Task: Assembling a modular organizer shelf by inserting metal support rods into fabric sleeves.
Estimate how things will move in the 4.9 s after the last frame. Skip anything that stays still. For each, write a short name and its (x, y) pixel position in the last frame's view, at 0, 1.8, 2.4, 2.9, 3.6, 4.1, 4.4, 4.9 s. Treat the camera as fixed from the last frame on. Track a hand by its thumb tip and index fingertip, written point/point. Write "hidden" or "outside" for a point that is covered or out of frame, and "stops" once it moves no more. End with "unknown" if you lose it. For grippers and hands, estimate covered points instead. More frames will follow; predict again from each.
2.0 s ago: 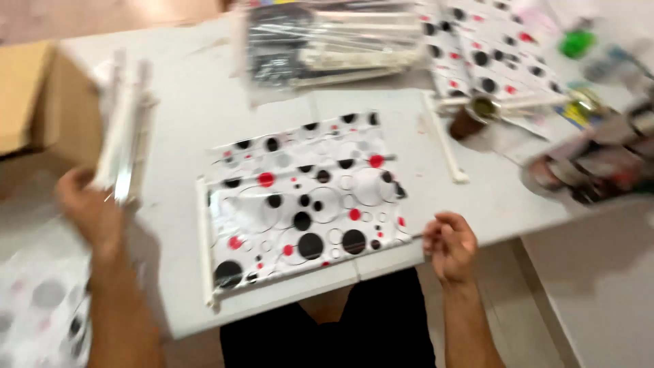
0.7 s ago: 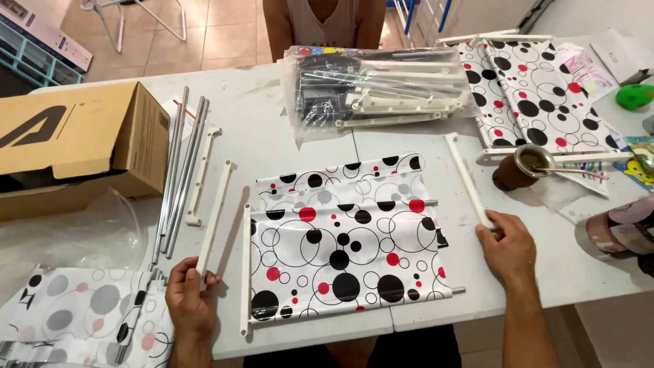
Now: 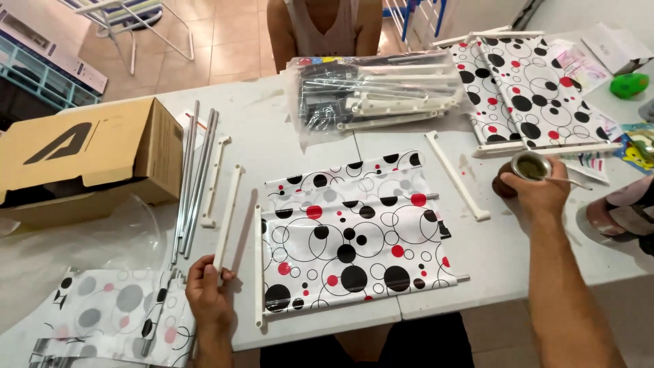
brown mate cup with metal straw: (522, 174) (510, 237) stops
patterned steel thermos with black handle: (623, 213) outside outside outside outside outside outside outside
left hand: (209, 265)/(214, 257) (199, 258)/(200, 257) (203, 266)/(204, 259) stops
right hand: (503, 175)/(541, 160) outside outside outside outside outside outside outside

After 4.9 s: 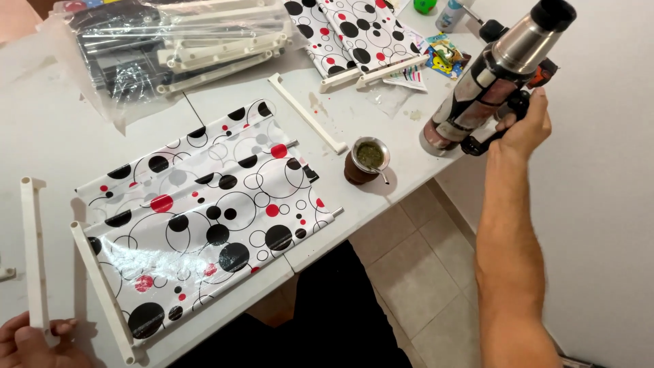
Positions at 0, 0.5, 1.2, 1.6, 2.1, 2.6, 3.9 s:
brown mate cup with metal straw: (367, 160) (367, 160) (360, 203) (335, 287) (337, 294) (338, 291) (398, 151)
patterned steel thermos with black handle: (485, 87) (441, 82) stops
white plastic side bracket: (34, 256) (31, 258) (35, 263) (36, 260) (41, 259) (37, 258) (155, 241)
left hand: (28, 332)/(27, 320) (22, 336)/(20, 326) (25, 334)/(28, 325) (27, 334)/(29, 323) (30, 332)/(35, 321) (27, 332)/(31, 321) (136, 340)/(141, 328)
right hand: (542, 91)/(525, 106) (386, 177)/(407, 126) (346, 232)/(384, 158) (340, 332)/(361, 230) (356, 336)/(366, 237) (354, 330)/(373, 243) (362, 229)/(368, 222)

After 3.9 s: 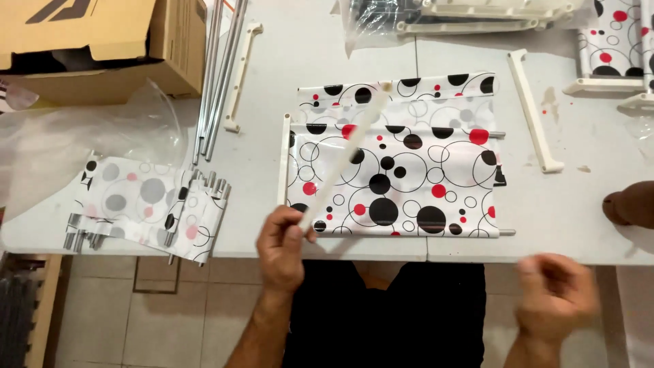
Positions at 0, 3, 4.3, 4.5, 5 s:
polka-dot fabric shelf panel with rods: (390, 182) (390, 182) (390, 182) (390, 182) (360, 176)
white plastic side bracket: (344, 158) (552, 201) (601, 254) (566, 201) (550, 196)
left hand: (297, 226)/(302, 219) outside (391, 218)/(388, 216) (427, 167)/(429, 162) (456, 135)/(451, 136)
right hand: (527, 262)/(539, 259) (562, 205)/(525, 188) (617, 255)/(587, 220) (567, 215)/(582, 186) (566, 170)/(557, 157)

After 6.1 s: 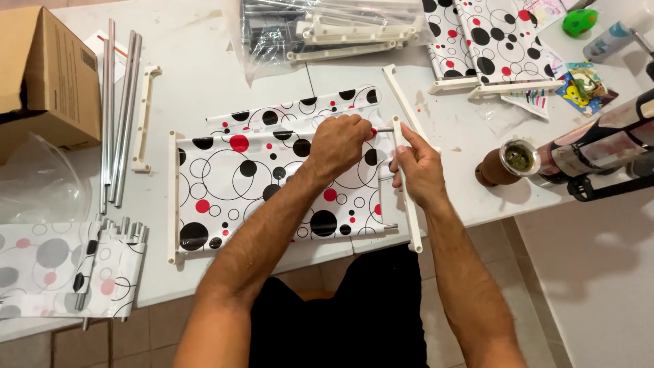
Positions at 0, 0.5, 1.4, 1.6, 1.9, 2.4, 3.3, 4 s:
polka-dot fabric shelf panel with rods: (281, 186) (284, 183) (288, 179) (283, 180) (278, 182) (278, 181) (281, 172) (293, 203)
white plastic side bracket: (407, 184) (405, 175) (401, 176) (401, 171) (398, 170) (399, 167) (397, 165) (428, 172)
left hand: (365, 125)/(365, 137) (364, 120)/(365, 133) (392, 224)/(391, 217) (395, 226)/(391, 217) (405, 227)/(393, 217) (403, 218)/(392, 216) (396, 225)/(386, 206) (167, 211)/(191, 213)
right hand: (402, 148)/(401, 124) (394, 149)/(400, 119) (408, 217)/(419, 190) (410, 211)/(416, 189) (410, 205)/(414, 190) (410, 201)/(420, 187) (396, 202)/(408, 180) (429, 199)/(425, 169)

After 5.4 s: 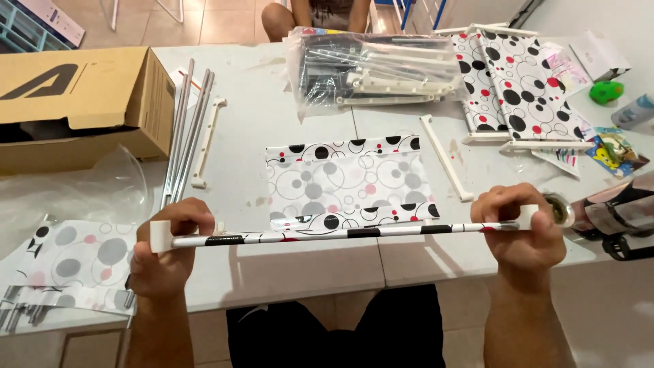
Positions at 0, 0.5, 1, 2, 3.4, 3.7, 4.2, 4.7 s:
polka-dot fabric shelf panel with rods: (345, 234) (360, 245) (362, 251) (357, 222) (343, 214) (348, 211) (310, 149) (377, 139)
white plastic side bracket: (527, 217) (538, 230) (532, 237) (484, 209) (492, 202) (505, 197) (444, 218) (360, 217)
left hand: (141, 245)/(208, 223) (180, 233)/(228, 251) (191, 230)/(233, 251) (226, 232)/(256, 238) (201, 237)/(224, 256) (209, 236)/(228, 235) (279, 211)/(279, 197) (309, 165)/(305, 172)
right hand: (543, 217)/(499, 203) (536, 223)/(512, 233) (528, 234)/(512, 242) (465, 228)/(439, 237) (480, 223)/(462, 240) (485, 227)/(466, 241) (428, 236)/(413, 224) (430, 194)/(443, 165)

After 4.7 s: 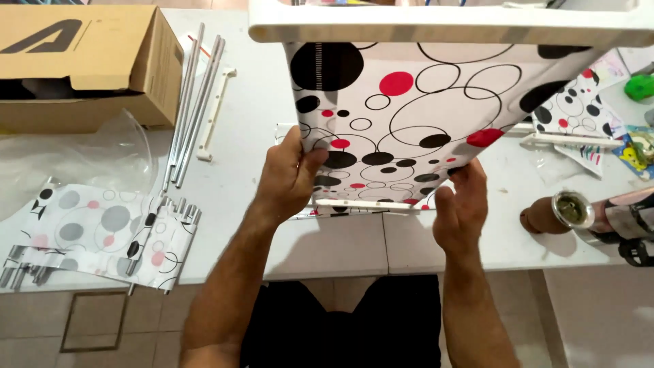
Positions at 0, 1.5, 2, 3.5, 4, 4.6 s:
polka-dot fabric shelf panel with rods: (393, 123) (400, 129) (388, 117) (547, 60) (543, 68) (543, 68)
white plastic side bracket: (368, 205) (364, 199) (365, 202) (561, 116) (551, 129) (551, 129)
left hand: (318, 146)/(313, 154) (327, 182)/(316, 191) (323, 173)/(315, 183) (330, 221)/(330, 215) (327, 221)/(334, 219) (334, 220)/(334, 223)
right hand: (445, 186)/(461, 155) (432, 188)/(432, 200) (416, 191)/(439, 175) (555, 109)/(579, 120) (449, 206)/(462, 195) (446, 205)/(459, 195)

